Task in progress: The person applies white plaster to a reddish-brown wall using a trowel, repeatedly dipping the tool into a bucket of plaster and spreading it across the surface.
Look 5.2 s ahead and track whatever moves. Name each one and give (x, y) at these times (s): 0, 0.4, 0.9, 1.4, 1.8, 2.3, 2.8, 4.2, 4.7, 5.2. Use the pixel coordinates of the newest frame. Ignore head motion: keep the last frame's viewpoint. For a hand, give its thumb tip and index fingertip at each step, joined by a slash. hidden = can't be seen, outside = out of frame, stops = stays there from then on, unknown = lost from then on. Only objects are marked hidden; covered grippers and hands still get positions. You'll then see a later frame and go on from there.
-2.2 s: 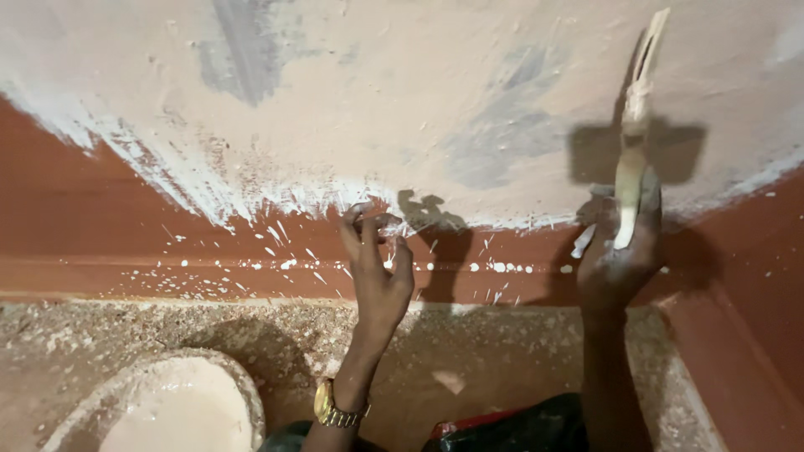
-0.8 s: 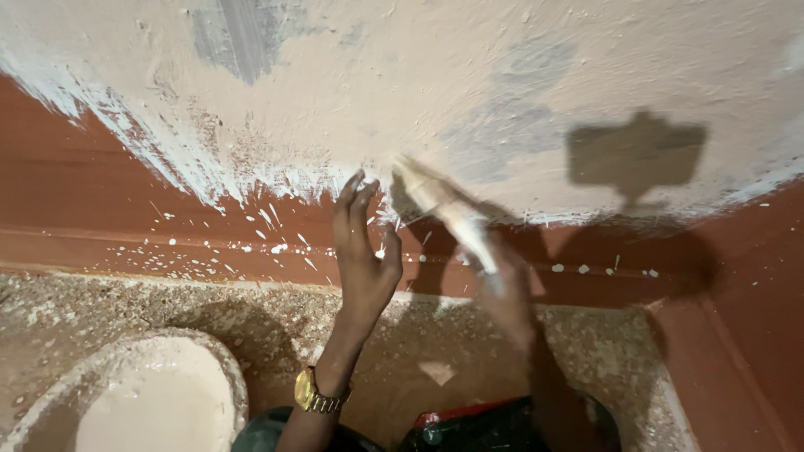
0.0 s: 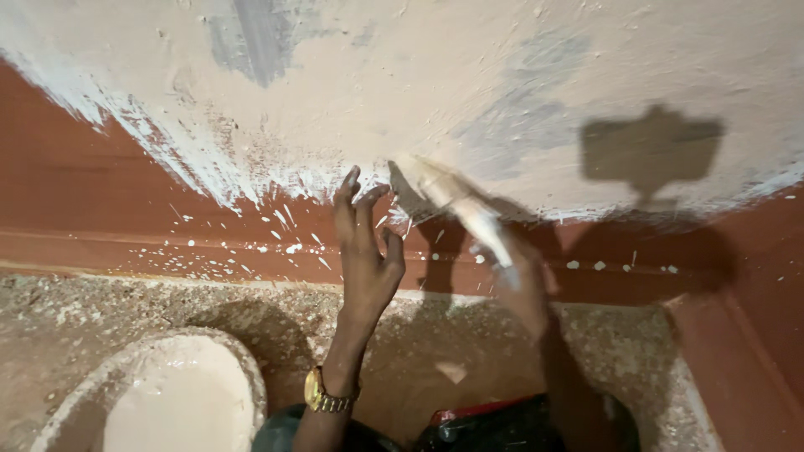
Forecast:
plaster-coated paintbrush with white handle: (459, 203) (555, 129) (230, 312) (150, 406) (159, 409) (164, 399) (164, 402) (507, 213) (630, 103) (582, 170)
left hand: (381, 232)/(382, 187) (396, 231)/(389, 193) (115, 430)/(82, 416) outside outside outside outside (419, 240)/(387, 191) (426, 241)/(402, 192) (428, 242)/(412, 198)
right hand: (483, 247)/(492, 215) (529, 203)/(553, 172) (264, 340)/(254, 307) (147, 419)/(130, 393) (178, 423)/(153, 400) (186, 407)/(166, 387) (169, 409)/(167, 394) (533, 266)/(536, 235) (622, 175)/(649, 130) (602, 221)/(611, 178)

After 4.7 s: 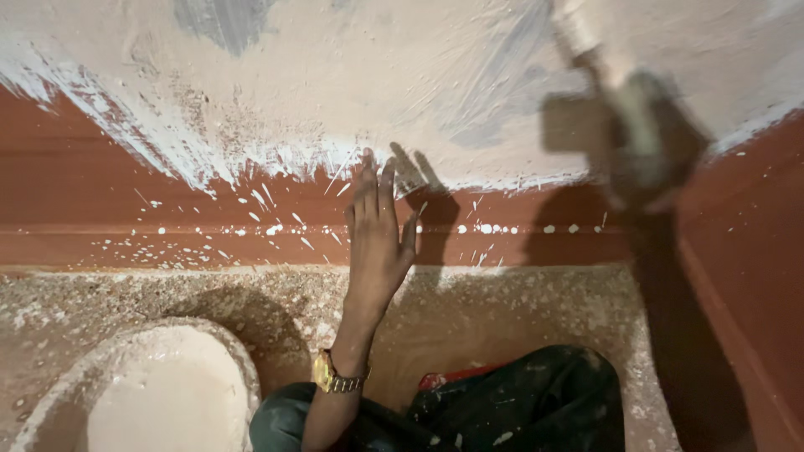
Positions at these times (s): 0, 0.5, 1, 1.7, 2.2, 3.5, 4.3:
plaster-coated paintbrush with white handle: (607, 65) (560, 134) (487, 173) (624, 50) (559, 93) (499, 192) (495, 191)
left hand: (413, 213)/(386, 164) (414, 213)/(397, 170) (368, 229)/(375, 163) (369, 226)/(373, 161) (359, 215)/(363, 160) (406, 210)/(389, 168) (404, 214)/(398, 170)
right hand: (599, 137)/(625, 92) (580, 183)/(588, 141) (513, 222)/(506, 188) (610, 123)/(637, 69) (584, 142)/(590, 84) (537, 226)/(528, 193) (531, 234)/(537, 212)

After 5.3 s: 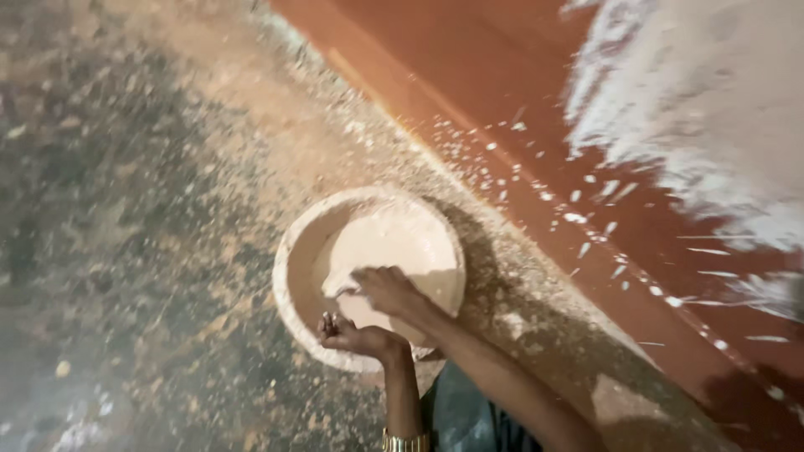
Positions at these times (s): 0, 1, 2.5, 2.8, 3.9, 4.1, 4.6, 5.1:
plaster-coated paintbrush with white handle: (344, 286) (381, 257) outside outside outside outside outside outside
left hand: (336, 317)/(324, 315) (354, 304)/(336, 304) outside outside outside (772, 324)/outside (762, 326)/outside outside
right hand: (361, 292)/(328, 268) (382, 262)/(384, 248) outside outside outside outside outside outside

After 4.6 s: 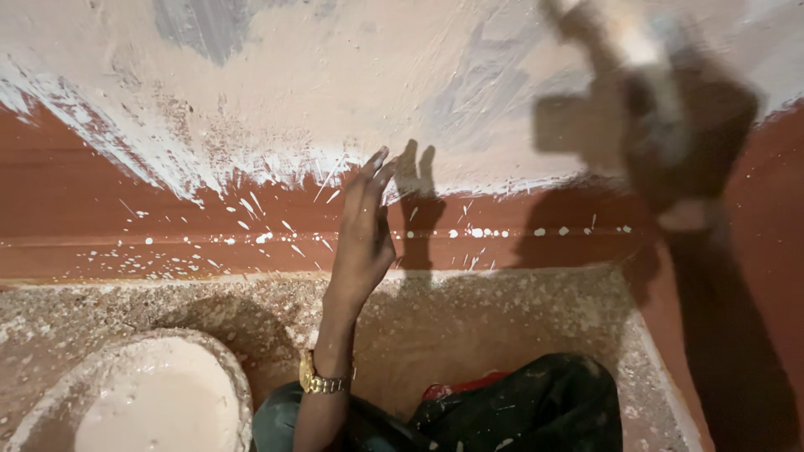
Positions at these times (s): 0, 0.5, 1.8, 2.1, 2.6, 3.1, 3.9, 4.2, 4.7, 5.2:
plaster-coated paintbrush with white handle: (632, 53) (461, 201) (624, 73) (465, 223) (700, 54) (634, 107) (797, 129) (565, 159) (778, 67) (500, 182)
left hand: (372, 224)/(393, 162) (371, 197)/(363, 152) (406, 207)/(352, 149) (409, 224)/(361, 153) (434, 232)/(391, 157) (436, 234)/(407, 158) (428, 219)/(397, 139) (397, 217)/(363, 142) (414, 225)/(383, 147) (390, 219)/(347, 143)
right hand: (604, 104)/(645, 30) (490, 229)/(485, 196) (592, 125)/(629, 77) (492, 246)/(483, 215) (653, 115)/(702, 61) (661, 159)/(699, 114) (740, 165)/outside (569, 212)/(584, 178) (709, 125)/(774, 75) (534, 209)/(528, 174)

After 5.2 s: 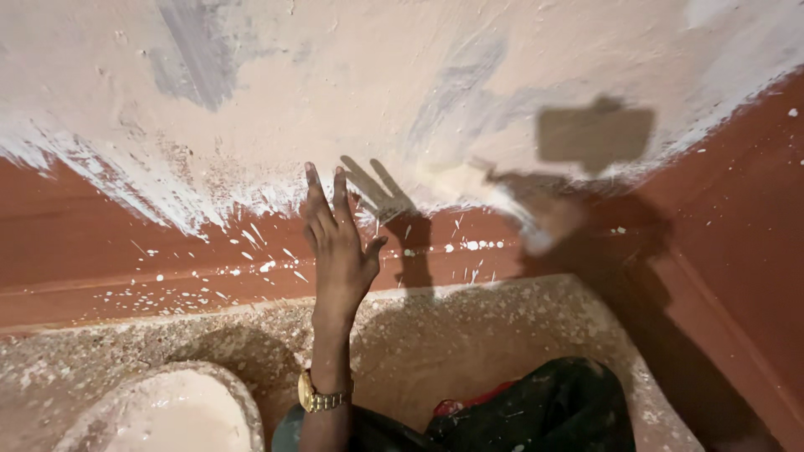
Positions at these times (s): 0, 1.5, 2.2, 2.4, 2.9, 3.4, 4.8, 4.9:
plaster-coated paintbrush with white handle: (485, 195) (184, 355) outside outside outside (216, 321) (579, 67) (490, 147)
left hand: (383, 238)/(335, 171) (216, 450)/(146, 421) outside outside outside outside (380, 223)/(364, 190) (376, 225)/(359, 190)
right hand: (521, 217)/(511, 185) (224, 364)/(200, 340) outside outside/(153, 451) outside/(137, 451) (263, 326)/(261, 309) (575, 149)/(596, 107) (507, 204)/(509, 170)

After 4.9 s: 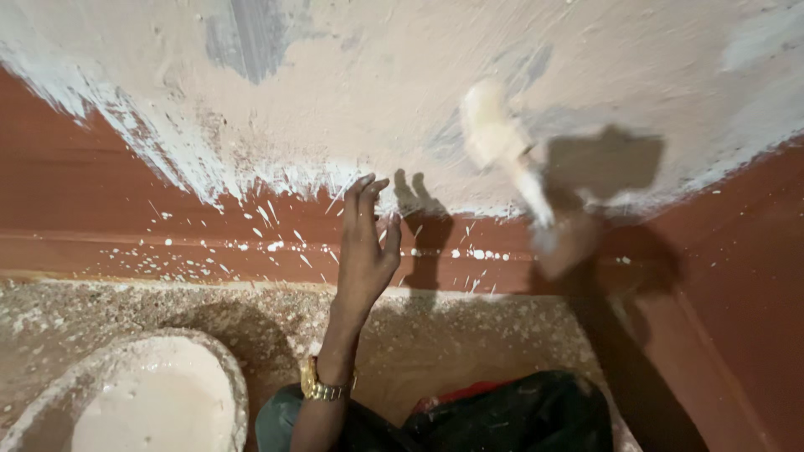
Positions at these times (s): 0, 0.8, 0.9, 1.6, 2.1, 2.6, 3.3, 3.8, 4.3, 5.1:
plaster-coated paintbrush with white handle: (513, 159) (492, 172) (466, 219) (494, 176) (729, 56) (457, 198) (124, 417) (107, 422) (119, 383) (572, 111)
left hand: (393, 219)/(382, 182) (401, 222)/(387, 185) (398, 223)/(385, 185) (401, 221)/(390, 182) (414, 226)/(396, 183) (360, 217)/(316, 167) outside outside outside (388, 214)/(372, 154)
right hand: (521, 218)/(528, 184) (516, 223)/(517, 186) (501, 249)/(493, 215) (518, 226)/(512, 186) (671, 110)/(726, 43) (488, 234)/(486, 209) (116, 446)/(104, 415) (89, 442)/(97, 414) (113, 394)/(127, 375) (540, 190)/(578, 149)

